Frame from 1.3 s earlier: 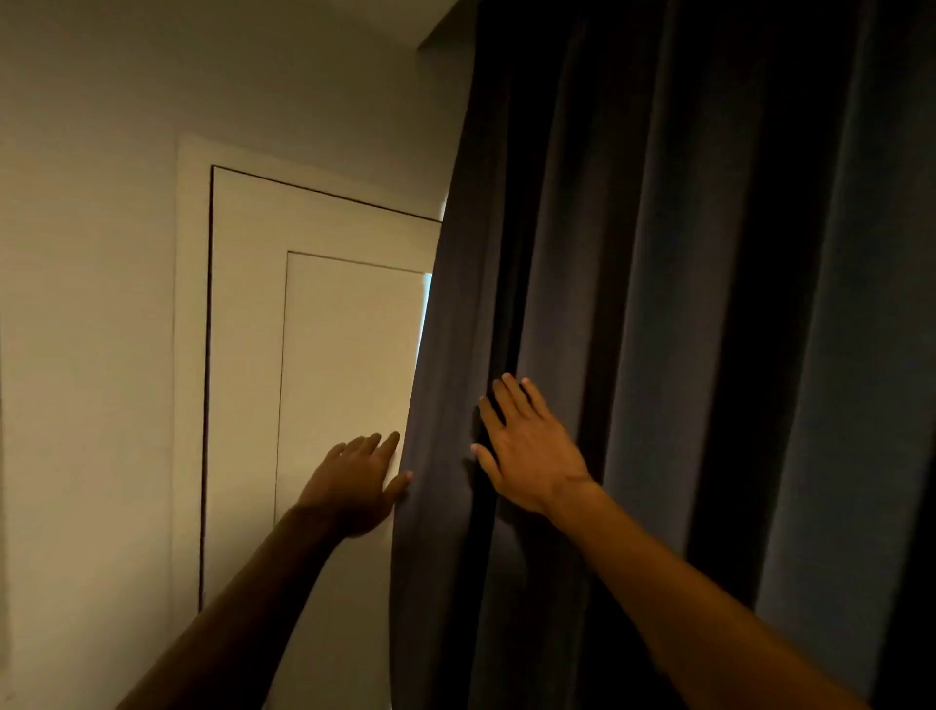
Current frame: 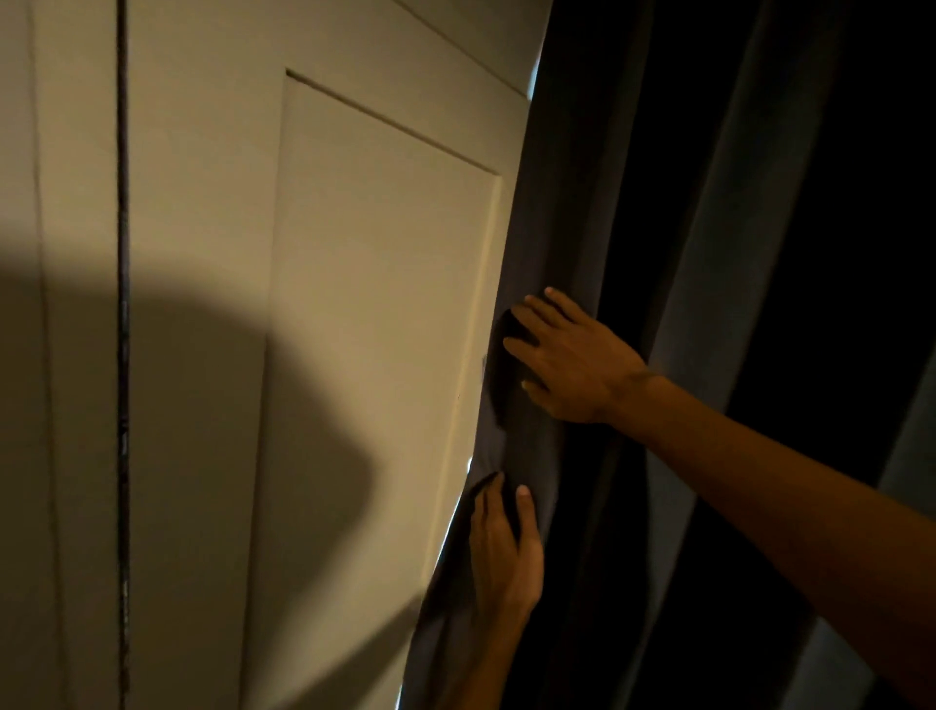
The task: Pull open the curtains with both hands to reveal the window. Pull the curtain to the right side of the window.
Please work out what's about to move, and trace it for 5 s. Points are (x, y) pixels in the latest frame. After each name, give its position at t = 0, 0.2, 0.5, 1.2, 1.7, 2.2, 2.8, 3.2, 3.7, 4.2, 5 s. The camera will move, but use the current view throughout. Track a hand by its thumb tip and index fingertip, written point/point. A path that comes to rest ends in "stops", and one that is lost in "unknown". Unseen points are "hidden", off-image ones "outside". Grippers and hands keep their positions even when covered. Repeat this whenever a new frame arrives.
dark gray curtain: (702, 351) (692, 357) (726, 369) (754, 387) (719, 364) (742, 387) (792, 469) (832, 528) outside outside hidden
left hand: (524, 482)/(501, 472) (534, 488)/(515, 480) (539, 483)/(530, 486) (541, 480)/(562, 495) (558, 471)/(566, 527) (572, 508)/(569, 570) (625, 580)/(613, 634) (659, 603)/(640, 655) outside outside unknown
right hand: (516, 380)/(502, 332) (536, 389)/(528, 351) (577, 392)/(570, 358) (565, 385)/(550, 351) (569, 387)/(564, 359) (567, 393)/(602, 384) (579, 390)/(606, 389) (620, 404)/(660, 405) (918, 505)/outside outside unknown

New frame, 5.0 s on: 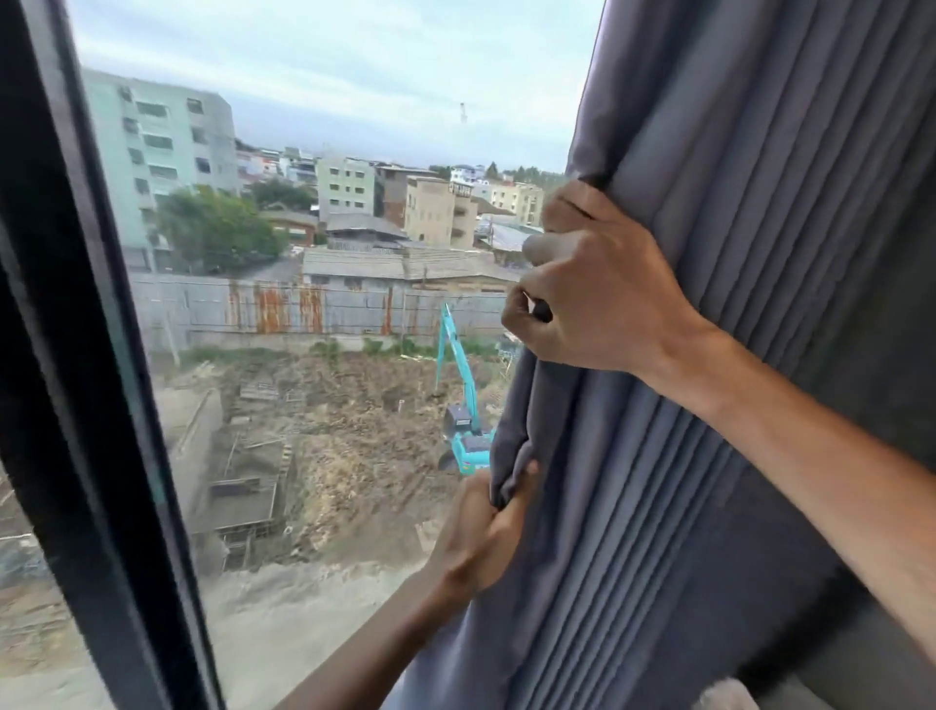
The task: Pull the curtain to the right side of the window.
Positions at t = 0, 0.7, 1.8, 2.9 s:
dark gray curtain: (680, 395) outside outside outside
left hand: (532, 459)/(507, 514) (805, 425)/(812, 452) (836, 395)/(795, 410) (745, 420)/(702, 422)
right hand: (523, 275)/(551, 291) (833, 262)/(848, 291) (932, 234)/outside (856, 302)/(896, 313)

